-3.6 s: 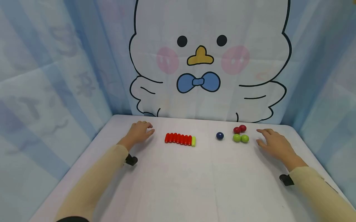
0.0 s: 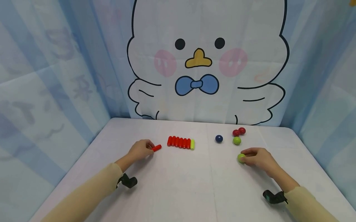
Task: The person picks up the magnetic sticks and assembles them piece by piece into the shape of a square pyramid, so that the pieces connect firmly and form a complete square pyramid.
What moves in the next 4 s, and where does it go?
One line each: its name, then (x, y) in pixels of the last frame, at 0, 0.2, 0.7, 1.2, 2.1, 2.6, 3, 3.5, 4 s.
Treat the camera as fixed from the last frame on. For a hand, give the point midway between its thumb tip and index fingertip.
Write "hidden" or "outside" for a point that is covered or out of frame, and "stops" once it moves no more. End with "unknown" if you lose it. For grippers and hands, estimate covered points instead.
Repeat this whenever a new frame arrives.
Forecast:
red magnetic stick: (156, 149) (156, 149) (158, 150) (164, 154) (173, 157) (177, 159) (181, 161) (185, 163) (190, 165)
green magnetic ball: (241, 158) (240, 161) (236, 165) (233, 168) (227, 169) (227, 169) (225, 169) stops
left hand: (155, 150) (155, 150) (157, 151) (162, 155) (171, 157) (176, 159) (179, 161) (183, 163) (188, 164)
right hand: (241, 155) (240, 158) (236, 162) (232, 164) (227, 166) (227, 166) (225, 167) stops

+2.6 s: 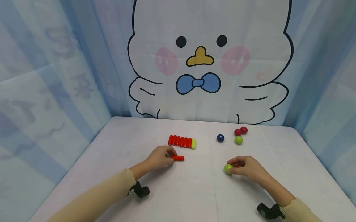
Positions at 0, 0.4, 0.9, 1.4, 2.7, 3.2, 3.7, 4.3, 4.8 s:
red magnetic stick: (177, 158) (182, 161) (186, 163) (191, 164) (205, 166) (211, 167) stops
left hand: (176, 158) (180, 161) (184, 162) (189, 163) (202, 166) (207, 166) (208, 167) (208, 168) (207, 164)

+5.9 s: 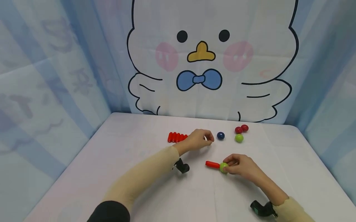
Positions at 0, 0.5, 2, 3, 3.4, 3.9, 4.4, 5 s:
dark blue magnetic ball: (220, 136) (220, 136) (221, 136) (208, 146) (203, 150) (200, 152) (199, 155) (199, 157)
left hand: (213, 142) (215, 137) (223, 138) (210, 147) (205, 151) (201, 152) (201, 154) (201, 157)

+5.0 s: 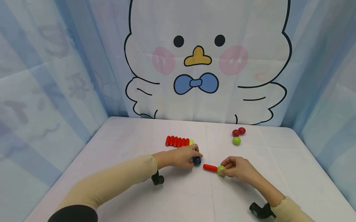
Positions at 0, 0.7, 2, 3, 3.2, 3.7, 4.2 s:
red magnetic stick: (210, 168) (210, 168) (208, 168) (210, 167) (214, 167) (218, 167) (222, 169)
green magnetic ball: (221, 171) (221, 171) (221, 173) (222, 173) (224, 174) (225, 177) (225, 180)
dark blue magnetic ball: (197, 160) (198, 165) (198, 165) (201, 163) (204, 160) (211, 157) (219, 158)
left hand: (198, 160) (201, 165) (195, 159) (172, 136) (170, 136) (170, 139) (167, 141)
right hand: (222, 168) (221, 168) (206, 164) (206, 163) (209, 161) (214, 158) (221, 158)

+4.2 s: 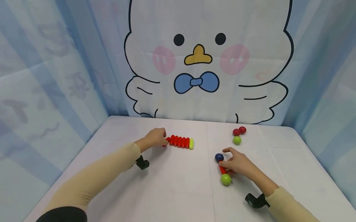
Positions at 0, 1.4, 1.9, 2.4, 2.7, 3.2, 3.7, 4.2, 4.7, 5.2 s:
red magnetic stick: (166, 142) (179, 153) (189, 155) (193, 156) (195, 156) (199, 156) (202, 156) (205, 156) (211, 157) (212, 158)
left hand: (167, 140) (179, 154) (189, 155) (194, 156) (195, 156) (198, 156) (202, 156) (205, 156) (211, 157) (213, 157)

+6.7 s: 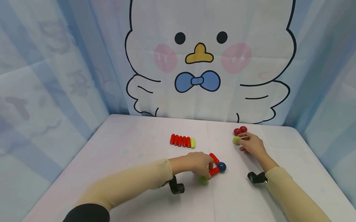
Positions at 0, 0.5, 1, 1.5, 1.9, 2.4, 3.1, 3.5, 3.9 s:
red magnetic stick: (214, 172) (201, 168) (204, 169) hidden hidden hidden hidden hidden hidden
dark blue magnetic ball: (221, 166) (211, 171) stops
green magnetic ball: (236, 140) (237, 141) (237, 141) (235, 142) (228, 143) (221, 145) (215, 150) stops
left hand: (211, 174) (197, 167) (207, 167) (213, 169) stops
right hand: (239, 138) (239, 139) (239, 139) (236, 140) (230, 141) (224, 143) (216, 147) (214, 148) (214, 150)

